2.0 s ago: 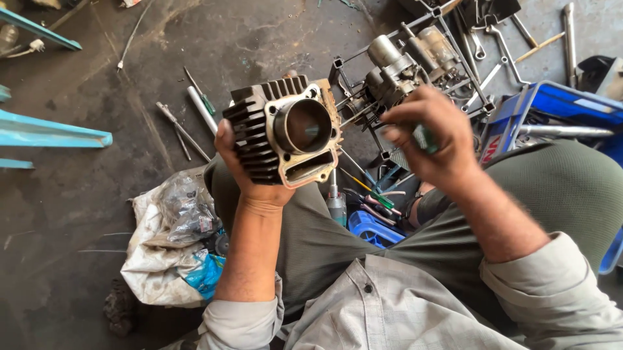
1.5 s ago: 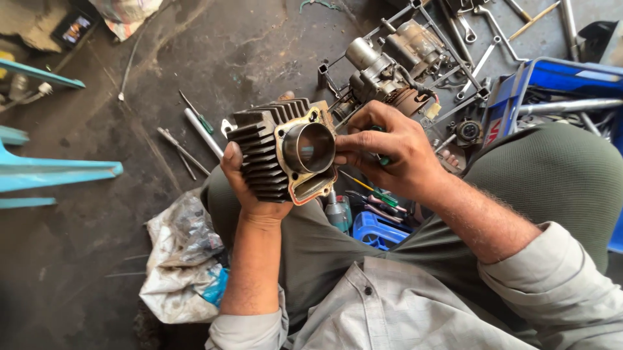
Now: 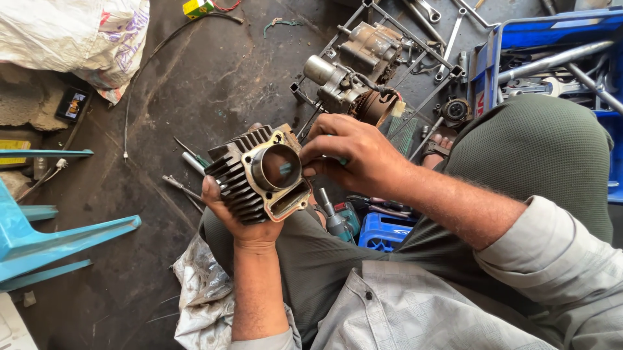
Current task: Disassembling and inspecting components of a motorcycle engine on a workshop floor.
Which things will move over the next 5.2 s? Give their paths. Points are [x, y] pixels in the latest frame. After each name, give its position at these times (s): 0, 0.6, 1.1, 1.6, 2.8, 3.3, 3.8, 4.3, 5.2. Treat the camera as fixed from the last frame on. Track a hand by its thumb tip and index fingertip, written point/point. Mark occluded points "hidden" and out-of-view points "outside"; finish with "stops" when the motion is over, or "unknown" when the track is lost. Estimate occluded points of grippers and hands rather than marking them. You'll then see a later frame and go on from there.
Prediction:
finned engine cylinder block: [259, 175] [259, 171] [240, 174] [233, 178] [259, 176] [258, 177] [255, 178] [260, 177] [276, 157]
green-handled pliers: [343, 157] [347, 150] [344, 139] hidden [329, 173] [328, 171] [328, 169] hidden hidden
left hand: [202, 178]/[253, 140] [204, 174]/[246, 146] [188, 184]/[236, 147] [184, 190]/[230, 151] [219, 180]/[256, 161] [220, 179]/[258, 161] [214, 179]/[258, 159] [221, 176]/[260, 157] [236, 167]/[272, 141]
right hand: [310, 174]/[304, 159] [312, 158]/[316, 144] [311, 153]/[311, 142] [319, 198]/[309, 191] [305, 198]/[289, 189] [304, 196]/[289, 187] [303, 189]/[286, 180] [308, 188]/[300, 178] [292, 207]/[289, 134]

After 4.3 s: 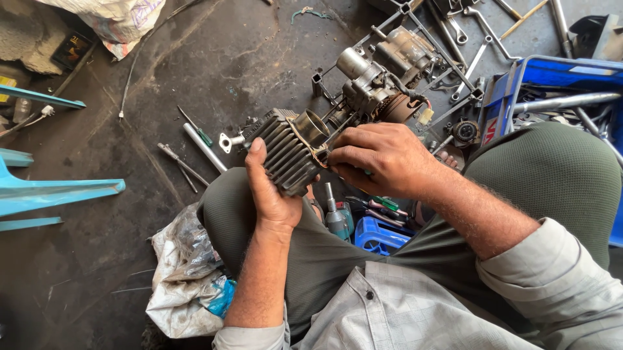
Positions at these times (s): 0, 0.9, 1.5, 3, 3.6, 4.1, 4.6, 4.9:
finned engine cylinder block: [289, 151] [309, 134] [349, 106] [329, 132] stops
green-handled pliers: hidden hidden [399, 168] [391, 172] [391, 172] [391, 171] [394, 157] [396, 154]
left hand: [252, 141]/[292, 131] [269, 135]/[304, 118] [286, 165]/[303, 110] [291, 140]/[289, 133] [294, 138]/[292, 136] [292, 143]/[288, 135] [289, 145]/[288, 136] [289, 146]/[292, 132]
right hand: [337, 171]/[333, 158] [314, 188]/[331, 111] [371, 138]/[384, 83] [354, 132]/[352, 106] [355, 129]/[355, 106] [354, 136]/[352, 103] [351, 150]/[351, 101] [351, 155]/[352, 99]

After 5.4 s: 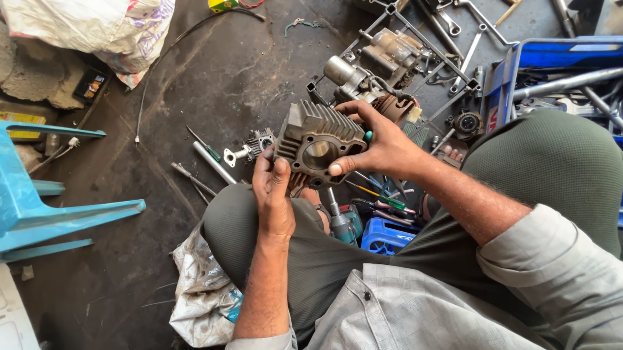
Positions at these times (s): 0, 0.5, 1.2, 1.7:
finned engine cylinder block: [318, 144] [321, 141] [343, 135] [334, 130]
green-handled pliers: [378, 160] [374, 143] [386, 157] [394, 165]
left hand: [280, 163]/[287, 144] [279, 156]/[302, 141] [316, 142]/[316, 136] [281, 139]/[297, 141]
right hand: [333, 174]/[335, 110] [331, 174]/[344, 111] [348, 167]/[357, 109] [342, 130]/[359, 112]

